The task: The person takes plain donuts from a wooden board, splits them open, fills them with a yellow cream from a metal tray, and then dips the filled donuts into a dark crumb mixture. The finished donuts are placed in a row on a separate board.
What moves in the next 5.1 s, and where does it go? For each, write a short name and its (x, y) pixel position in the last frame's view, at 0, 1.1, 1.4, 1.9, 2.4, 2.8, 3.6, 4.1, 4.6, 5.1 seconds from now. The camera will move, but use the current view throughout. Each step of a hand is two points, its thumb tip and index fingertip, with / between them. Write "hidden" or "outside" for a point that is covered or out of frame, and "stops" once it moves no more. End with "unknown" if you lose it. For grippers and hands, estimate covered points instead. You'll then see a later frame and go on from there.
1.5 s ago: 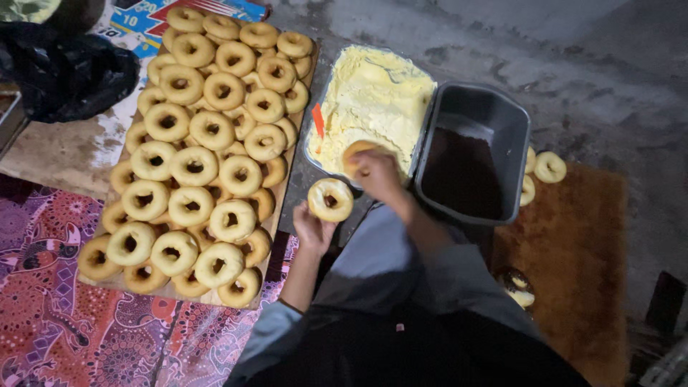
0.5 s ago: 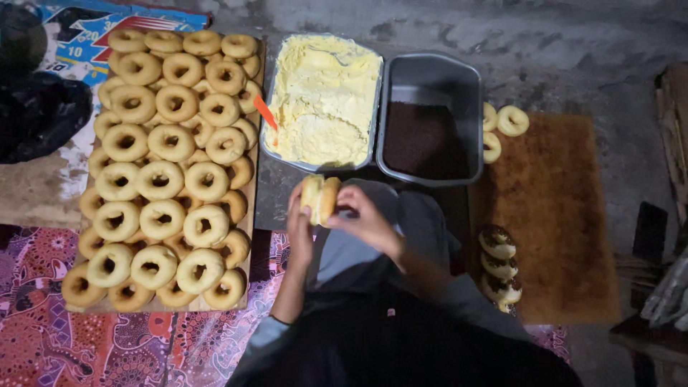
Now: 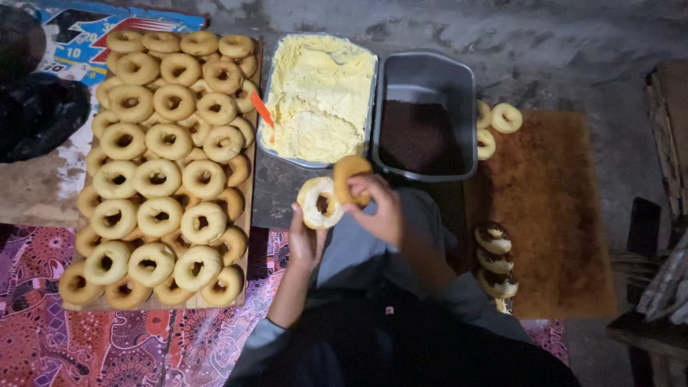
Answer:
ring donut: (353, 180) (418, 156) (426, 152) (497, 201) (498, 219) stops
ring donut: (320, 202) (353, 210) (351, 208) (351, 203) (358, 205) (381, 230) (420, 154) (508, 193) (488, 202) (491, 198)
left hand: (295, 203)/(315, 191) (325, 204)/(345, 200) (324, 201)/(344, 198) (326, 195)/(346, 195) (333, 193)/(358, 187) (376, 196)/(397, 211) (366, 189)/(389, 195) (365, 188)/(392, 189) (375, 188)/(400, 191) (372, 186)/(397, 189)
right hand: (345, 206)/(351, 182) (412, 163)/(413, 150) (425, 157)/(426, 148) (515, 205)/(515, 200) (513, 224)/(519, 220) (412, 225)/(403, 206) (430, 151)/(423, 147) (525, 205)/(524, 195) (501, 206)/(505, 200) (479, 204)/(516, 190)

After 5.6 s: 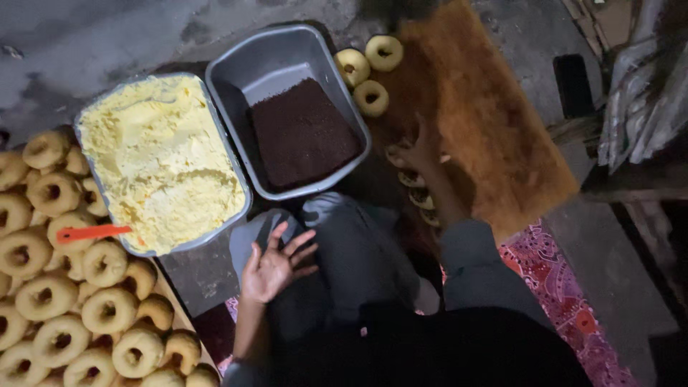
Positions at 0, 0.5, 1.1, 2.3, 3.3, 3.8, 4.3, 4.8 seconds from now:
ring donut: (371, 99) (371, 81) (356, 90) (136, 247) (160, 245) (201, 294) (221, 297) (225, 250)
ring donut: (350, 68) (350, 68) (333, 85) (187, 273) (195, 272) (209, 271) (214, 282) (244, 273)
left hand: (252, 242)/(285, 223) (249, 230)/(289, 215) (244, 225)/(286, 207) (151, 299)/(168, 267) (161, 293)/(173, 266) (176, 288)/(201, 257) (188, 308)/(210, 271) (205, 294)/(227, 263)
right hand: (391, 149)/(420, 113) (375, 74)/(391, 68) (370, 90)/(373, 75) (161, 254)/(139, 245) (175, 255)/(152, 246) (240, 301)/(213, 295) (236, 309)/(214, 295) (222, 257)/(215, 230)

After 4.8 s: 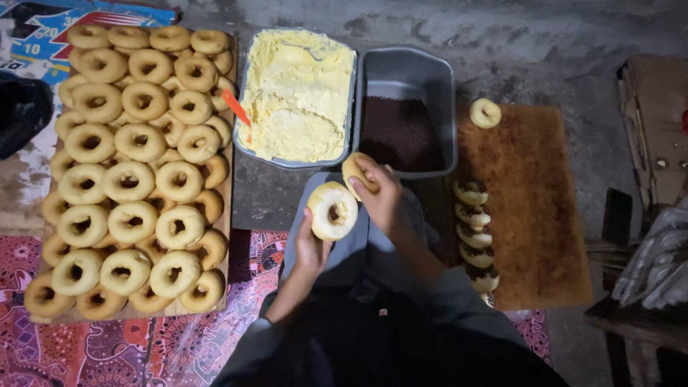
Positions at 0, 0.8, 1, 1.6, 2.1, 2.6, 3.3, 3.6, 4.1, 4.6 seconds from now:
ring donut: (360, 173) (397, 153) (396, 154) (478, 175) (466, 178) stops
ring donut: (332, 211) (344, 209) (340, 209) (337, 208) (341, 203) (381, 214) (400, 150) (444, 162) (484, 162) (464, 159)
left hand: (304, 207)/(326, 195) (316, 201)/(340, 193) (313, 201)/(337, 193) (314, 202)/(333, 195) (318, 191)/(345, 184) (374, 184)/(387, 197) (362, 169)/(381, 179) (364, 168)/(384, 177) stops
right hand: (350, 179)/(359, 157) (390, 157)/(392, 147) (399, 160)/(405, 149) (492, 179)/(487, 173) (486, 187)/(490, 181) (398, 204)/(390, 196) (403, 156)/(404, 148) (470, 163)/(458, 152) (498, 159)/(492, 151) (496, 158)/(497, 154)

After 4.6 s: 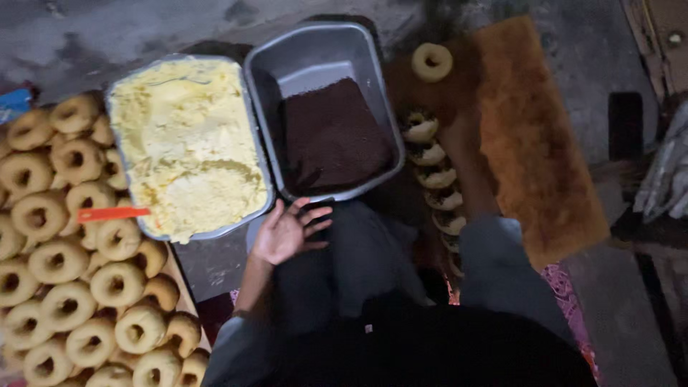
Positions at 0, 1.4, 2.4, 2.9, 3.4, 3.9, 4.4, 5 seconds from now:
ring donut: (431, 62) (446, 84) (283, 273) (244, 228) (187, 196) (199, 176) (190, 183) (199, 303)
ring donut: (151, 373) (151, 373) (151, 373) (139, 363) (185, 277) (163, 277) (189, 275) (212, 308)
left hand: (279, 201)/(309, 201) (276, 191)/(305, 191) (155, 345)/(149, 348) (135, 361)/(122, 381) (144, 287)/(166, 270) (132, 301)/(148, 285) (153, 292)/(165, 271) (168, 299)/(198, 277)
right hand: (445, 117)/(446, 110) (433, 103)/(455, 83) (286, 290)/(276, 285) (229, 251)/(221, 230) (171, 230)/(151, 215) (178, 210)/(158, 197) (169, 224)/(148, 206) (205, 337)/(163, 334)

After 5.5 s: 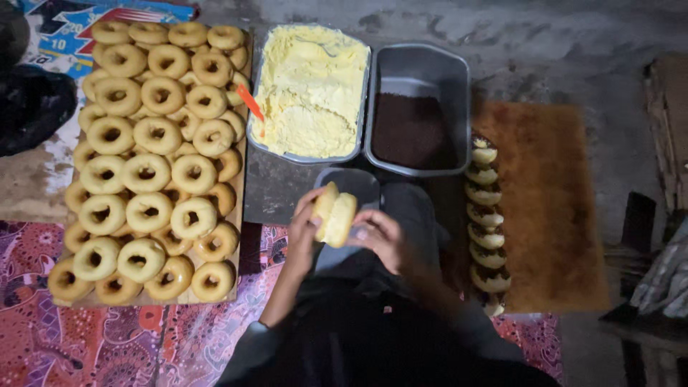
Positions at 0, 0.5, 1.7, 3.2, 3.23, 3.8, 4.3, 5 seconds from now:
ring donut: (341, 219) (348, 203) (423, 134) (480, 127) (480, 128) (491, 127) stops
ring donut: (324, 211) (325, 209) (357, 190) (371, 188) (370, 188) (398, 201) (415, 143) (462, 162)
left hand: (318, 218)/(329, 198) (314, 215)/(328, 192) (331, 183)/(358, 179) (333, 182)/(354, 184) (332, 182)/(354, 183) (379, 176)/(396, 183) (375, 165)/(396, 175) (372, 163)/(395, 173)
right hand: (355, 229)/(348, 215) (342, 219)/(358, 194) (417, 139)/(423, 124) (482, 130)/(491, 124) (485, 131)/(493, 124) (406, 192)/(393, 192) (405, 147)/(404, 137) (479, 169)/(470, 157)

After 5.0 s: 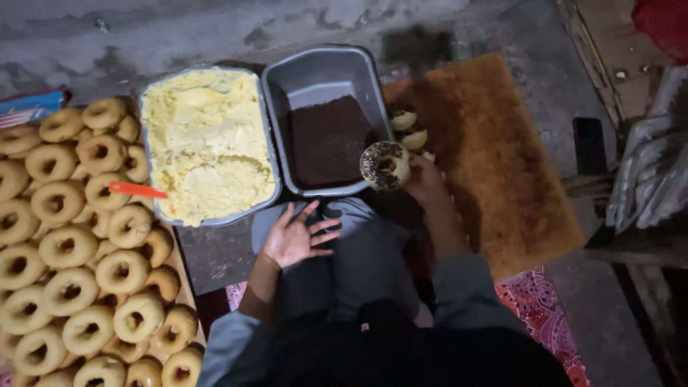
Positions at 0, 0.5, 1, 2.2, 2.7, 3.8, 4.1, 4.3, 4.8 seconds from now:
ring donut: (385, 166) (419, 111) (388, 102) stops
golden-brown ring donut: (183, 370) (183, 370) (183, 370) (183, 370) (183, 370) (183, 370) (177, 360) (160, 369) (128, 367)
left hand: (290, 204)/(320, 203) (284, 204)/(315, 201) (278, 204)/(310, 200) (271, 211)/(304, 206) (273, 209)/(303, 205) (145, 332)/(158, 339) (180, 342)/(143, 374) (174, 346)/(137, 374) (138, 360)/(123, 363)
right hand: (411, 160)/(399, 151) (439, 109)/(441, 105) (398, 101)/(396, 95) (459, 165)/(470, 158) (456, 193)/(469, 192) (444, 198)/(446, 193) (324, 276)/(322, 268) (317, 277)/(315, 268) (313, 267)/(315, 257)

